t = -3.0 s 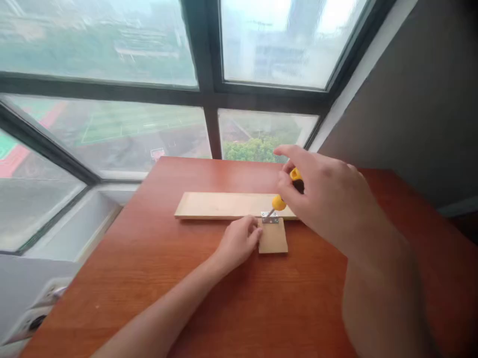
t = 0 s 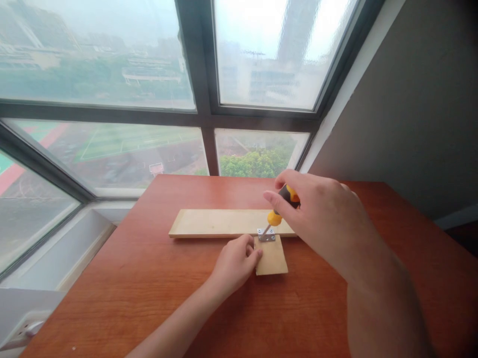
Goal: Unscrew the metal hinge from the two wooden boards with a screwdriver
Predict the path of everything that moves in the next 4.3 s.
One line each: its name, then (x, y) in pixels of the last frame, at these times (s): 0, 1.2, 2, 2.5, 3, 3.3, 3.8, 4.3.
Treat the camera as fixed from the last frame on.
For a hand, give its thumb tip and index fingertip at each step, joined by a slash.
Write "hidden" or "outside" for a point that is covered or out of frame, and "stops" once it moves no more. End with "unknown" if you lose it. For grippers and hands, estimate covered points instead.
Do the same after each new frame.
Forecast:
yellow and black screwdriver: (279, 210) (283, 214) (306, 208) (305, 209) (295, 212) stops
right hand: (275, 194)/(282, 198) (297, 211)/(283, 207) (321, 198)/(308, 194) (315, 200)/(306, 200) (297, 203)/(297, 203) (295, 199)/(295, 200) (297, 192)/(293, 196) (299, 199)/(285, 182)

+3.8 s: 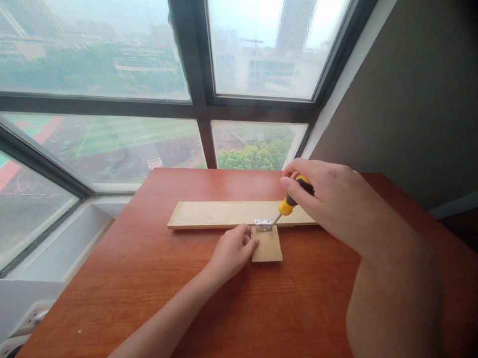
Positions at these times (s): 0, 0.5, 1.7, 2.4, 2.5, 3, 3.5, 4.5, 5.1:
yellow and black screwdriver: (291, 200) (289, 199) (278, 194) (286, 197) (286, 195) (271, 193) (275, 192) (277, 193) (274, 188)
two wooden boards joined by a metal hinge: (261, 220) (261, 220) (261, 220) (261, 220) (261, 220) (252, 211) stops
left hand: (257, 241)/(253, 241) (257, 240)/(253, 240) (255, 237)/(252, 235) (254, 235)/(253, 235) (254, 234)/(252, 234) (252, 231)/(246, 232) (249, 230)/(244, 231) stops
right hand: (291, 182)/(287, 186) (293, 189)/(279, 172) (281, 187)/(267, 181) (286, 181)/(283, 178) (286, 181)/(282, 179) (271, 183)/(268, 185) (274, 186)/(276, 178) (280, 183)/(273, 173) (271, 174)/(279, 171)

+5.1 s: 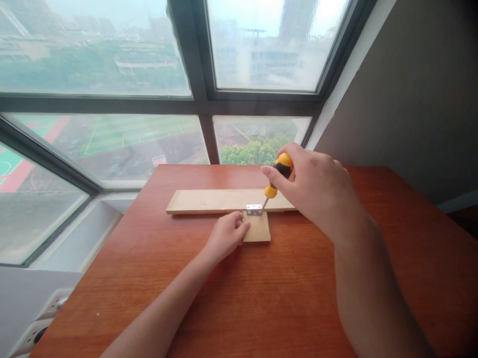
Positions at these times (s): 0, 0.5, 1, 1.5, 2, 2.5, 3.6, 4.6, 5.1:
yellow and black screwdriver: (276, 182) (280, 181) (276, 181) (276, 182) (278, 182) (279, 186) (285, 185) (281, 183) (278, 182)
right hand: (272, 168)/(280, 165) (285, 169)/(280, 164) (280, 177)/(273, 162) (271, 170)/(277, 165) (277, 166)/(278, 166) (282, 177)/(274, 168) (283, 164)/(287, 169) (285, 175)/(275, 161) (279, 176)/(266, 153)

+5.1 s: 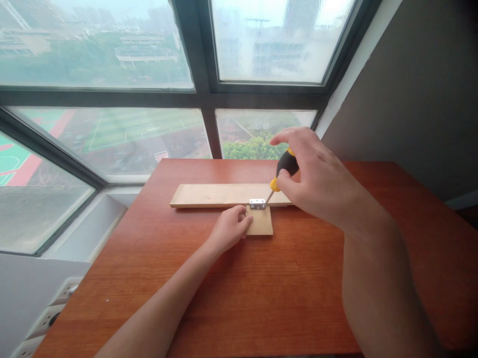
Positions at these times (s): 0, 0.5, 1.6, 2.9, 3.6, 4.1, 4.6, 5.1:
right hand: (283, 169)/(270, 146) (283, 162)/(276, 144) (291, 167)/(279, 143) (287, 153)/(304, 143) (292, 163)/(292, 146) (291, 166)/(287, 144) (287, 162)/(286, 145) (288, 162)/(289, 144)

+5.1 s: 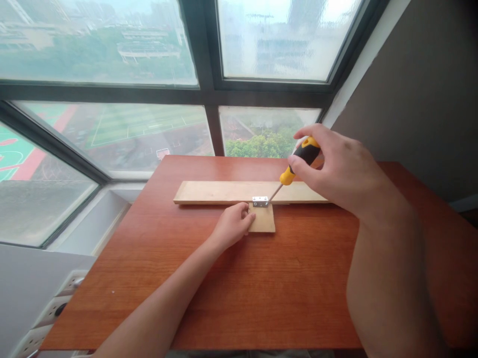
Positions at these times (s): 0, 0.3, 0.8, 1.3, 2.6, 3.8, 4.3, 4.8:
yellow and black screwdriver: (294, 168) (293, 170) (290, 169) (292, 168) (293, 165) hidden hidden (288, 212)
silver screw: hidden hidden hidden hidden (267, 205) (266, 203) (273, 203) (281, 221)
right hand: (294, 160)/(294, 142) (299, 165)/(290, 140) (296, 164)/(290, 145) (298, 161)/(292, 141) (289, 154)/(295, 135) (266, 199)/(274, 205) (278, 199)/(278, 207) (288, 216)/(284, 225)

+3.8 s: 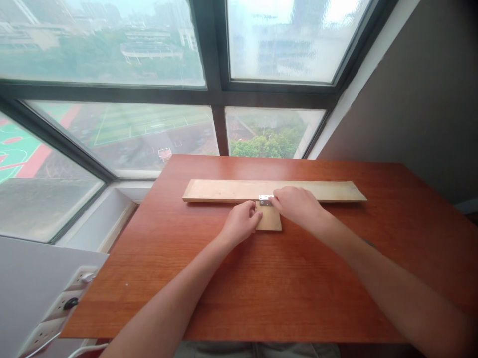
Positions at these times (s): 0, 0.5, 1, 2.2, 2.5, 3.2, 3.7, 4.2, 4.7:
yellow and black screwdriver: hidden hidden (294, 210) (291, 168) (292, 170) (276, 171) stops
silver screw: (272, 202) (279, 202) (287, 219) (292, 225) stops
right hand: (272, 197)/(280, 203) (285, 198)/(284, 205) (294, 215)/(290, 223) (299, 135)/(302, 128) (302, 134)/(305, 126) (273, 146)/(271, 143) (279, 158)/(274, 148) stops

